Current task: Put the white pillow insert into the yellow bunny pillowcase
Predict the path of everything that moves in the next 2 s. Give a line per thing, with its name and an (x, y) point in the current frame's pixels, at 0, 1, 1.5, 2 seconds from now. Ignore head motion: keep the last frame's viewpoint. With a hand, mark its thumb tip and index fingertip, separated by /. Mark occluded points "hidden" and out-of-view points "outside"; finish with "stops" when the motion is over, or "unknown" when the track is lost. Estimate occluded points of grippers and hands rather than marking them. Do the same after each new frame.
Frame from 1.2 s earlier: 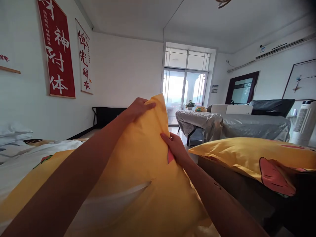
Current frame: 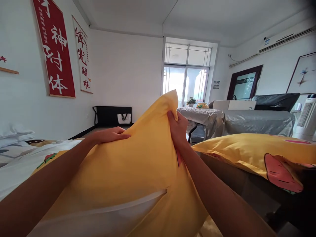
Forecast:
yellow bunny pillowcase: (131, 168) (103, 154) (119, 161) (129, 170)
white pillow insert: (106, 219) (113, 204) (98, 212) (112, 209)
left hand: (132, 138)/(131, 144) (127, 95)/(115, 100) (144, 111)/(135, 118) (174, 110)/(161, 113)
right hand: (168, 111)/(171, 121) (175, 113)/(178, 122) (173, 111)/(172, 116) (171, 157)/(170, 155)

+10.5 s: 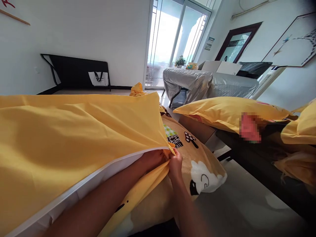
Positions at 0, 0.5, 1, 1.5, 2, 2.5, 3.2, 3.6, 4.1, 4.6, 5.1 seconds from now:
white pillow insert: (77, 196) (75, 184) (78, 188) (78, 183) (82, 180) (78, 186) (77, 186) (79, 183) stops
left hand: (161, 155)/(165, 152) (162, 156)/(161, 157) (165, 151)/(168, 149) (166, 153)/(166, 156) (169, 162)/(173, 163) (161, 159)/(164, 162) (163, 162)/(165, 162) (163, 161)/(162, 164) (164, 159)/(162, 162) (166, 159)/(161, 163) (163, 163)/(163, 165)
right hand: (168, 153)/(166, 149) (170, 155)/(169, 151) (172, 157)/(170, 150) (172, 159)/(169, 154) (172, 158)/(169, 152) (167, 154)/(166, 149) (170, 157)/(168, 153) (168, 155)/(166, 150) (168, 154)/(167, 150) (168, 153)/(168, 150) (170, 157)/(168, 154)

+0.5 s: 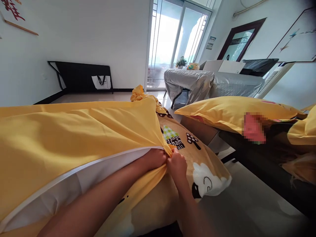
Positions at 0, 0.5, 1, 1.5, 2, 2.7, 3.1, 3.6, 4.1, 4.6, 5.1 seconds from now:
white pillow insert: (77, 186) (80, 189) (80, 184) (83, 181) (79, 187) stops
left hand: (162, 157)/(161, 158) (165, 152)/(168, 150) (166, 154)/(167, 158) (170, 163)/(174, 165) (162, 161)/(164, 164) (164, 163)/(166, 164) (163, 162)/(163, 166) (164, 160)/(162, 163) (166, 160)/(161, 164) (163, 165)/(163, 167) (162, 160)/(161, 163)

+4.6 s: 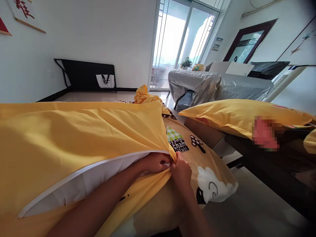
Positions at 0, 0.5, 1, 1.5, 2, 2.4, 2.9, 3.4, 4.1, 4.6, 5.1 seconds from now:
white pillow insert: (84, 182) (84, 184) (85, 183) (85, 183) (85, 184) (89, 183) (88, 185) (90, 185) (90, 188) (90, 186) (90, 189)
left hand: (168, 167)/(167, 169) (167, 163)/(166, 165) (170, 157)/(171, 156) unknown
right hand: (175, 162)/(173, 158) (174, 160)/(173, 155) (173, 160)/(173, 155) (172, 157)/(173, 155) (171, 158)/(172, 154) (171, 160)/(171, 155) (172, 159)/(172, 160) (171, 160)/(168, 161) (172, 163)/(170, 159) (171, 160)/(169, 155) (170, 156)/(169, 152)

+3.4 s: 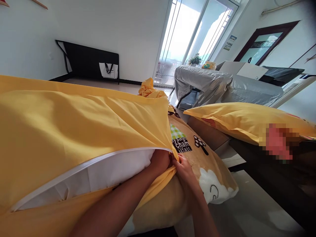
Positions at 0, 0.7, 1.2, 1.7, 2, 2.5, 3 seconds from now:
right hand: (173, 159)/(170, 159) (175, 162)/(172, 157) (175, 159)/(172, 154) (173, 155)/(172, 151) unknown

